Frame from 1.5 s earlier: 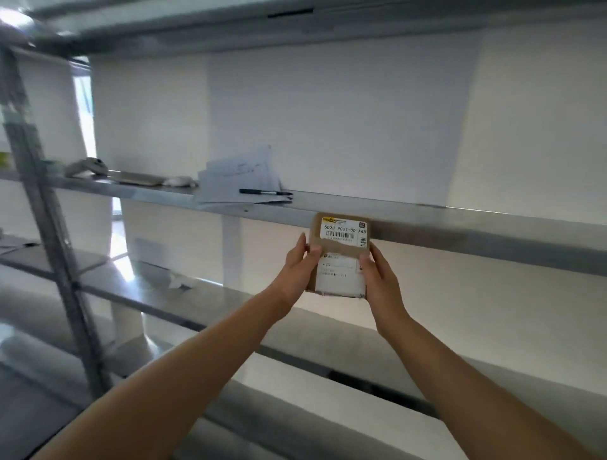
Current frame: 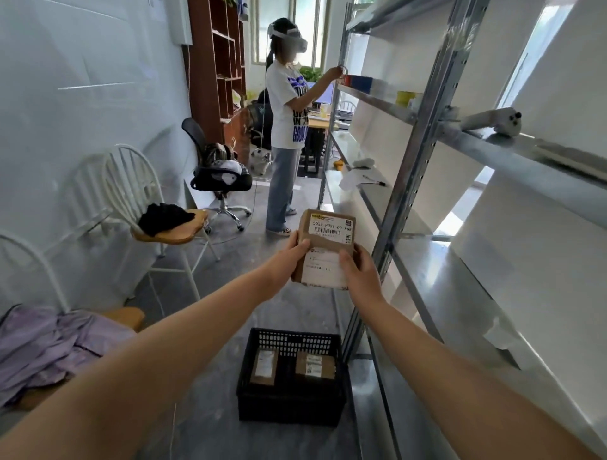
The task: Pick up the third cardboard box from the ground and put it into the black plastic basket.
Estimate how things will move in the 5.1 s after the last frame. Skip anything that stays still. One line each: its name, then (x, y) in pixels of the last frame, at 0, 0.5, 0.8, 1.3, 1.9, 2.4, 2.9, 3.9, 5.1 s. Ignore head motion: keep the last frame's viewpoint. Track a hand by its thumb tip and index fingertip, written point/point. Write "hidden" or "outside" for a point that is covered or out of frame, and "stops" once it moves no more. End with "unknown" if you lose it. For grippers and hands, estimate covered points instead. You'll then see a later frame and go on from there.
small cardboard box with yellow-marked label: (325, 249) (299, 234) (297, 264) (287, 345) (287, 358) (287, 360) (285, 363) (286, 367) hidden
left hand: (308, 239)/(315, 232) (287, 228)/(290, 224) (286, 259)/(284, 257) (279, 337)/(282, 340) (281, 353)/(282, 351) (280, 354)/(283, 354) (277, 356)/(277, 358) (286, 380)/(281, 358) (326, 205)/(326, 208)
right hand: (339, 248)/(340, 243) (306, 232)/(309, 230) (302, 262)/(304, 257) (293, 344)/(295, 342) (293, 355)/(292, 356) (294, 357)/(296, 360) (290, 360)/(297, 356) (286, 383)/(289, 369) (333, 204)/(337, 203)

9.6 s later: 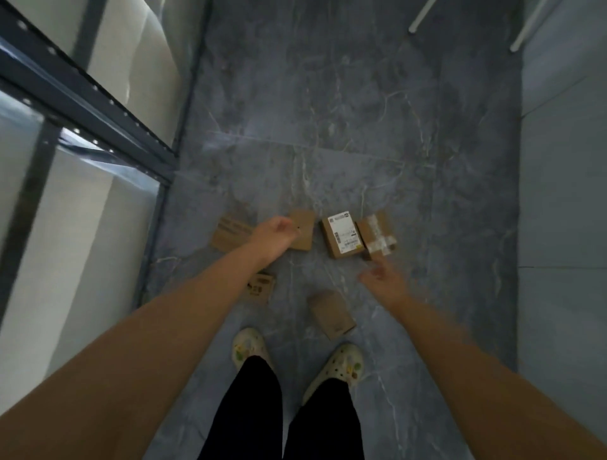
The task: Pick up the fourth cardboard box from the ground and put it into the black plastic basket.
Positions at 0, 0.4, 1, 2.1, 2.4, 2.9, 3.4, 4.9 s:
cardboard box with torn white label: (332, 314) (332, 314) (332, 292) hidden hidden hidden hidden hidden
left hand: (298, 231)/(294, 228) (308, 264)/(303, 261) (319, 270)/(316, 269) unknown
right hand: (354, 278)/(365, 265) (322, 310)/(342, 287) (334, 284)/(362, 269) unknown

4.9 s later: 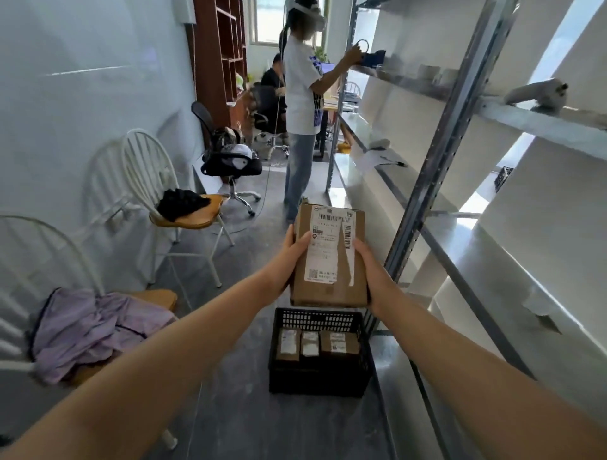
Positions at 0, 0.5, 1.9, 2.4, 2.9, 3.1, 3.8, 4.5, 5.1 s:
cardboard box with torn white label: (330, 255) (322, 257) (336, 364) (335, 364) (342, 372) (341, 371) (340, 367) (337, 312) hidden
left hand: (313, 232)/(308, 221) (307, 237)/(296, 238) (327, 354)/(323, 354) (325, 356)/(320, 353) (330, 372)/(327, 363) (331, 371)/(329, 359) (319, 367)/(317, 366) (327, 274)/(320, 272) (359, 120)/(356, 117)
right hand: (350, 239)/(339, 240) (332, 244)/(328, 250) (344, 351)/(341, 357) (345, 349)/(349, 355) (351, 356)/(355, 358) (350, 360)/(356, 357) (341, 357)/(340, 356) (343, 281)/(341, 279) (404, 118)/(401, 114)

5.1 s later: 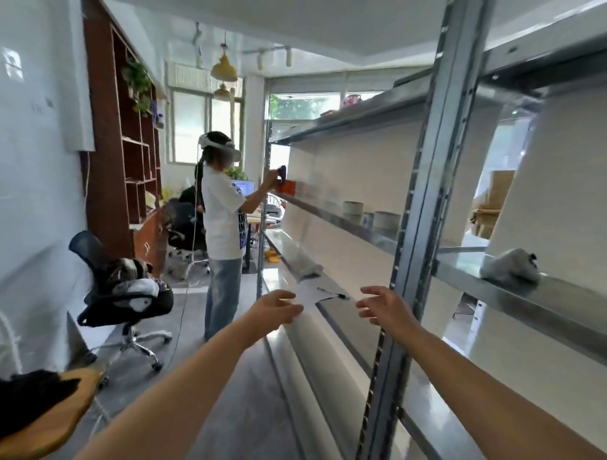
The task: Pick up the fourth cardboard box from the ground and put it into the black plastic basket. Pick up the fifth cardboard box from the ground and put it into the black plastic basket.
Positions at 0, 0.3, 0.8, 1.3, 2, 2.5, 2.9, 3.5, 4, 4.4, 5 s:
left hand: (304, 306)/(298, 295) (359, 304)/(359, 290) outside unknown
right hand: (366, 299)/(360, 292) (430, 320)/(418, 308) unknown

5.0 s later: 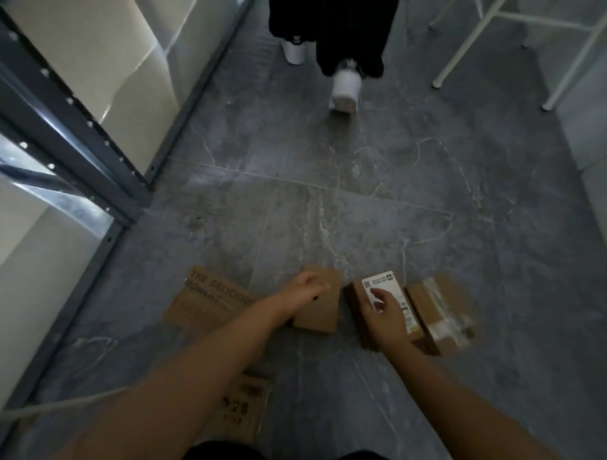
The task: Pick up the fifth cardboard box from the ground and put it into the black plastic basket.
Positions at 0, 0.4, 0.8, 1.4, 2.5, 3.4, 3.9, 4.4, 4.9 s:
cardboard box with large white label: (386, 308) (384, 307) (382, 307) (401, 266) hidden hidden hidden hidden hidden
left hand: (331, 286)/(322, 278) (380, 327)/(375, 320) (378, 334)/(365, 312) (379, 275)/(372, 245) unknown
right hand: (366, 304)/(373, 295) (392, 322)/(407, 306) (392, 325)/(412, 319) (423, 273)/(421, 278) unknown

